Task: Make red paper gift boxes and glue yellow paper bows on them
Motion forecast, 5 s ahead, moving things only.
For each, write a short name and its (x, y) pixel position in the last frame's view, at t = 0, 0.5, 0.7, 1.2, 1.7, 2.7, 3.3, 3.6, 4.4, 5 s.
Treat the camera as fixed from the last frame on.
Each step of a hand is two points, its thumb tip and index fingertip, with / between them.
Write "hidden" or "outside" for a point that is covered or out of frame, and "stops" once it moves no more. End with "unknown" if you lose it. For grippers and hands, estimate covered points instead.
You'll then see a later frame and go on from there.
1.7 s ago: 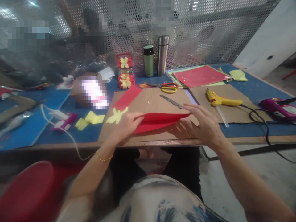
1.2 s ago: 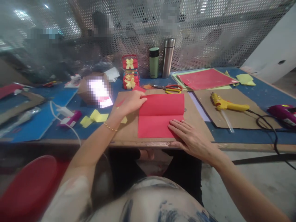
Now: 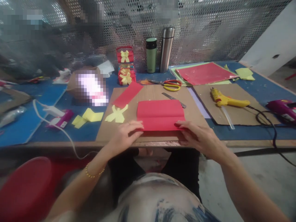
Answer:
left hand: (141, 132)/(145, 130) (141, 119)/(142, 116) (140, 120)/(141, 111) (139, 119)/(140, 111) (139, 118)/(138, 109) (139, 118)/(137, 110) (139, 122)/(136, 113) (138, 122)/(138, 116) (138, 122)/(139, 117) (141, 120)/(141, 121)
right hand: (183, 131)/(176, 128) (180, 119)/(182, 120) (179, 119)/(183, 112) (184, 119)/(185, 112) (185, 118)/(186, 111) (184, 117)/(186, 113) (183, 119)/(186, 115) stops

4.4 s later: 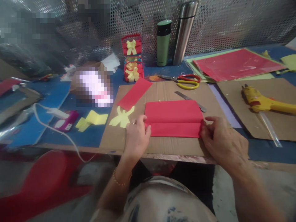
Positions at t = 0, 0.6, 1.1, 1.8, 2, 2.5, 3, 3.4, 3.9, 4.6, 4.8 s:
left hand: (146, 126)/(146, 121) (149, 125)/(149, 126) (153, 128)/(151, 128) (156, 129)/(173, 124) (159, 130)/(172, 124) (158, 130)/(170, 124) (156, 129)/(171, 123) (159, 132)/(173, 123) (151, 139)/(162, 130) (177, 152)/(172, 134) (189, 158)/(177, 137)
right hand: (202, 125)/(204, 120) (204, 126)/(203, 120) (206, 127)/(202, 123) (211, 127)/(204, 122) (178, 145)/(173, 137) (183, 152)/(179, 138) (213, 141)/(214, 139) (182, 155)/(178, 131) stops

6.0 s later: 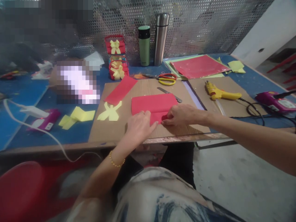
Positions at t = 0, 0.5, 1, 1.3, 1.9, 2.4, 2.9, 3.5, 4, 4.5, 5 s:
red paper sheet with lengthwise creases: (155, 110) (155, 109) (155, 110) (156, 109) (157, 109) (158, 109) (156, 109) (156, 110) (162, 124) (158, 123) (168, 122)
left hand: (155, 122)/(148, 119) (155, 121)/(147, 120) (154, 120)/(147, 118) (159, 121)/(154, 120) (144, 123)/(141, 128) (134, 123)/(131, 122) (164, 135)/(159, 120) (165, 137)/(159, 121) (161, 145)/(160, 132) (160, 150)/(167, 149) (143, 136)/(153, 129)
right hand: (162, 122)/(173, 125) (179, 121)/(192, 127) (167, 117)/(172, 122) (165, 117)/(169, 123) (165, 117)/(168, 122) (165, 117)/(169, 122) (187, 123)/(185, 129) (223, 168)/(237, 178) (184, 149)/(181, 133) (177, 141)/(171, 136) (169, 144)/(161, 142)

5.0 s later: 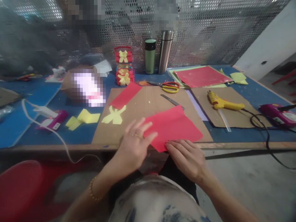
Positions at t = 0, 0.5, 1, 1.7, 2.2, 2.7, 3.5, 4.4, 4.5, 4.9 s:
red paper sheet with lengthwise creases: (170, 128) (160, 122) (161, 119) stops
left hand: (145, 141)/(155, 134) (138, 132)/(145, 132) (143, 127)/(144, 129) (142, 120)/(143, 118) (141, 123)/(150, 119) (142, 122)/(150, 118) (154, 127)/(152, 119) (153, 129)/(152, 123) (153, 128)/(153, 123) (150, 128)/(155, 125)
right hand: (171, 150)/(163, 148) (185, 136)/(177, 133) (185, 127)/(181, 129) (178, 119)/(175, 116) (182, 121)/(176, 119) (183, 121)/(173, 116) (177, 132)/(173, 125) (180, 133)/(173, 127) stops

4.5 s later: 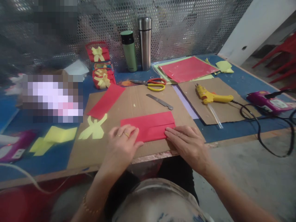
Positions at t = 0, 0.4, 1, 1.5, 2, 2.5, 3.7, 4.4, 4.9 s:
left hand: (140, 139)/(140, 132) (137, 139)/(143, 133) (140, 141)/(143, 135) (138, 146)/(134, 137) (139, 146)/(134, 137) (149, 152)/(134, 135) (155, 160)/(137, 137) (151, 164)/(133, 141) (151, 163)/(150, 139)
right hand: (170, 140)/(163, 134) (171, 139)/(162, 132) (171, 141)/(163, 133) (172, 141)/(164, 134) (171, 141)/(163, 134) (168, 139)/(165, 134) (168, 145)/(164, 133) (168, 144)/(163, 133) (159, 158)/(157, 139)

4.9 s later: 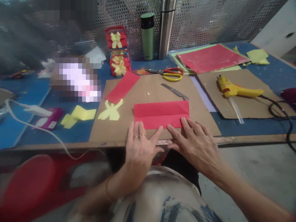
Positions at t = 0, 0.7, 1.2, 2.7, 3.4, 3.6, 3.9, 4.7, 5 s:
left hand: (160, 148)/(162, 126) (158, 145)/(161, 126) (159, 145)/(160, 126) (161, 122)/(151, 121) (138, 122)/(131, 124) (133, 121)/(126, 125) (124, 117)/(123, 123) (144, 138)/(133, 119) (158, 120)/(160, 109)
right hand: (169, 144)/(169, 126) (178, 123)/(178, 128) (172, 127)/(187, 131) (166, 121)/(170, 122) (167, 123)/(170, 122) (167, 123)/(171, 124) (166, 123)/(172, 124) (166, 122)/(170, 123) (166, 121)/(169, 122)

